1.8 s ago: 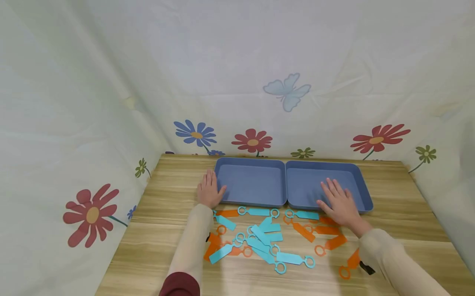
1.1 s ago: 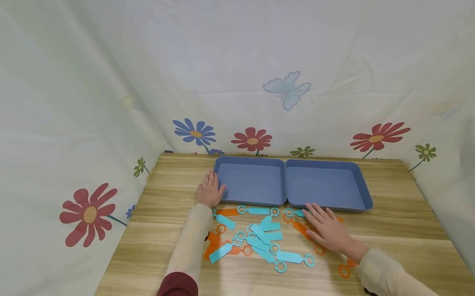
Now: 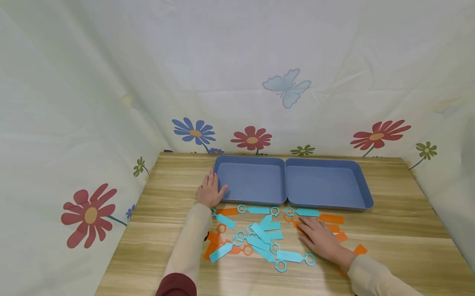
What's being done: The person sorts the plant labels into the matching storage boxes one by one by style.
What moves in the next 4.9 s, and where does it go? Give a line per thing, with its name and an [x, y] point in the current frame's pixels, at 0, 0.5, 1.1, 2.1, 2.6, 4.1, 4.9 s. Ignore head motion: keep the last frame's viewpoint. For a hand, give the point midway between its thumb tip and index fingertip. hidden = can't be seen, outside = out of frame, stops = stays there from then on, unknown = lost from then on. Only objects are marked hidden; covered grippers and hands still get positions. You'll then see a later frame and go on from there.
orange plant label: [297, 225] [297, 225] [299, 228] [306, 233] [300, 221] [309, 191] [310, 193]
right hand: [292, 227] [293, 225] [293, 222] [296, 227] [291, 212] [307, 185] [310, 187]

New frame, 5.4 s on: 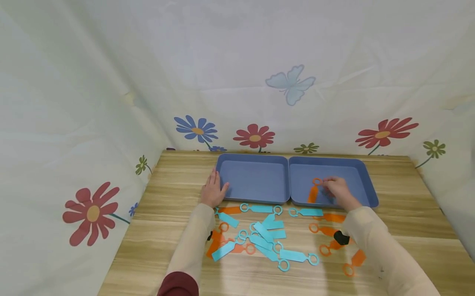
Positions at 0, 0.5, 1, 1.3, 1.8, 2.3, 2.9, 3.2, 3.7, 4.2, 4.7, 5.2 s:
orange plant label: [325, 230] [325, 230] [325, 230] [325, 230] [325, 229] [326, 229] [326, 231] [327, 229] [324, 210] [323, 191] [324, 183] [325, 185]
right hand: [315, 180] [310, 188] [312, 214] [320, 226] [325, 230] [327, 229] [325, 228] [325, 225] [318, 207] [319, 190] [319, 182] [320, 184]

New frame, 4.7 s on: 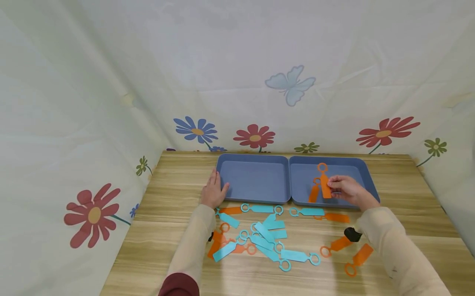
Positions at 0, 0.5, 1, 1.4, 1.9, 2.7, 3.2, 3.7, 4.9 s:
right hand: [320, 182] [321, 184] [321, 187] [321, 189] [321, 190] [321, 183] [314, 208] [319, 229] [328, 237]

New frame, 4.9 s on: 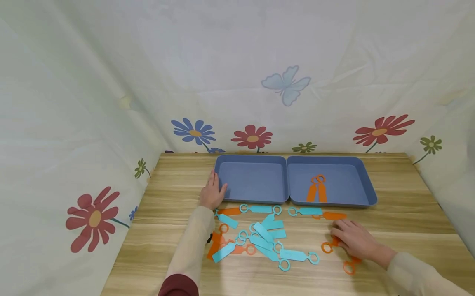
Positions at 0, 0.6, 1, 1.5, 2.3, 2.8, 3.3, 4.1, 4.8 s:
orange plant label: [335, 243] [337, 243] [334, 237] [327, 212] [328, 183] [331, 185] [329, 188] stops
right hand: [327, 236] [334, 234] [329, 231] [320, 207] [323, 179] [326, 182] [324, 186] [329, 189] [330, 190]

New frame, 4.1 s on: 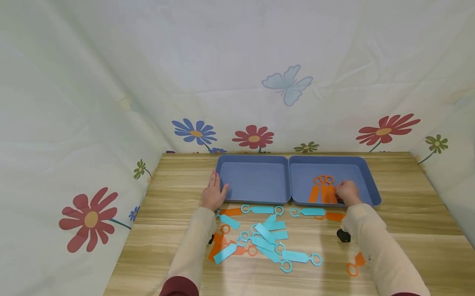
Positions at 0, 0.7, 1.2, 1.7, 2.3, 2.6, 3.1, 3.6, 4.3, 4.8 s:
right hand: [332, 189] [333, 190] [334, 192] [337, 211] [346, 239] [351, 247] [352, 248] [354, 249] [354, 247] [358, 247]

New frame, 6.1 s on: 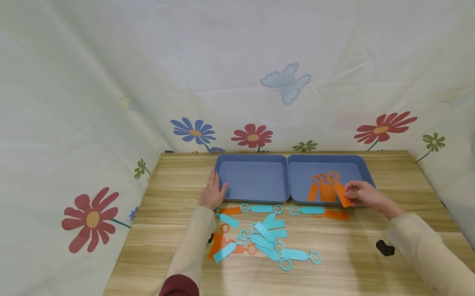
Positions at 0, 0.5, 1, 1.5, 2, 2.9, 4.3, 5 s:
orange plant label: [341, 192] [342, 182] [339, 185] [338, 189] stops
right hand: [337, 192] [336, 184] [333, 186] [334, 190] [336, 192] [335, 179] [325, 216] [325, 216]

